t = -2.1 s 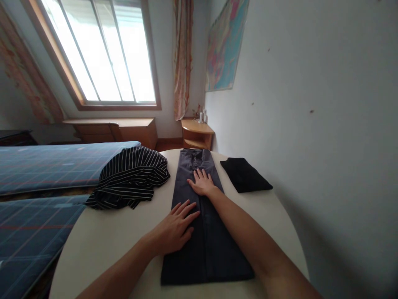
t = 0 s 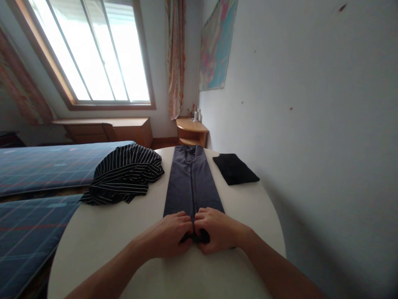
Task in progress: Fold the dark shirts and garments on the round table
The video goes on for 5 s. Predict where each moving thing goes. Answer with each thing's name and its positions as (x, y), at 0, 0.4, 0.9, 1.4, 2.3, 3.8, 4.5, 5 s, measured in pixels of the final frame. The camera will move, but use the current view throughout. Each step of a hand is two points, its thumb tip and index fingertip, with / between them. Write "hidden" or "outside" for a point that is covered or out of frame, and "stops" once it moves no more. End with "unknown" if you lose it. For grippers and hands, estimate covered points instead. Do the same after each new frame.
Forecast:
dark navy polo shirt: (193, 195) (193, 192) (193, 194) (192, 186) (191, 194) (192, 205) (193, 203) (192, 213)
left hand: (188, 240)/(191, 241) (174, 234)/(183, 224) (177, 233)/(177, 238) (177, 192)/(182, 188) (175, 206)/(180, 194) (173, 206)/(175, 206) (174, 202)/(177, 199) (173, 196)/(176, 194)
right hand: (201, 248)/(200, 240) (199, 218)/(196, 216) (202, 236)/(197, 232) (207, 191)/(196, 191) (206, 206)/(207, 200) (209, 204)/(208, 202) (207, 200)/(206, 196) (209, 195)/(208, 193)

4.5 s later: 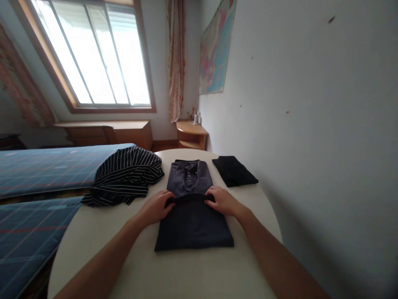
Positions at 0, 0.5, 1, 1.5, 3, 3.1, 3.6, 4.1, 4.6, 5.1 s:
dark navy polo shirt: (192, 205) (191, 215) (192, 219) (191, 224) (192, 240) (192, 241) (192, 231) (191, 233) (194, 233) (186, 230)
left hand: (173, 204)/(176, 200) (172, 198)/(175, 196) (172, 205)/(177, 200) (169, 196)/(172, 193) (170, 210)/(173, 205) (168, 210)/(173, 207) (169, 180)/(167, 177) (167, 182)/(167, 179) (193, 214)/(193, 196) (188, 220)/(194, 202)
right hand: (206, 202)/(205, 198) (208, 196)/(206, 195) (209, 203)/(205, 198) (208, 192)/(206, 190) (209, 206)/(208, 204) (211, 207)/(209, 206) (209, 177)/(208, 174) (206, 180)/(204, 177) (190, 197)/(187, 188) (204, 190)/(209, 188)

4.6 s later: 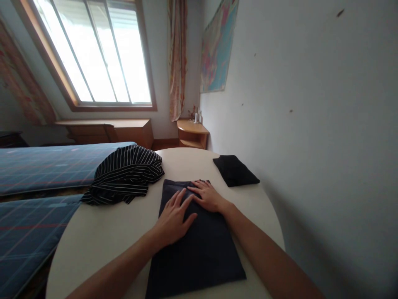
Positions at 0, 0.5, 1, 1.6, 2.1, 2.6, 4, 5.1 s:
dark navy polo shirt: (194, 233) (186, 229) (186, 221) (191, 218) (194, 220) (194, 220) (194, 217) (174, 228)
left hand: (193, 213)/(193, 195) (188, 219)/(194, 202) (196, 217)/(194, 197) (200, 241)/(209, 214) (192, 212)/(192, 194) (199, 221)/(197, 197) (186, 220)/(196, 210) (155, 179)/(160, 190)
right hand: (191, 196)/(187, 188) (205, 189)/(210, 188) (194, 195)/(195, 185) (211, 185)/(217, 184) (216, 188)/(221, 192) (216, 187)/(219, 188) (211, 174)/(213, 173) (156, 203)/(158, 199)

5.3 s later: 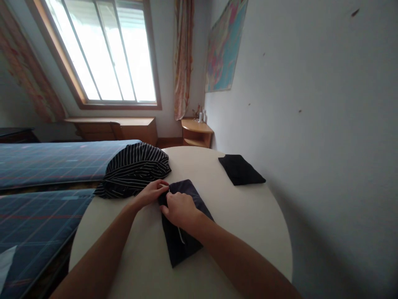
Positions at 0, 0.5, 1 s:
right hand: (162, 207)/(168, 200) (173, 235)/(169, 212) (176, 219)/(173, 209)

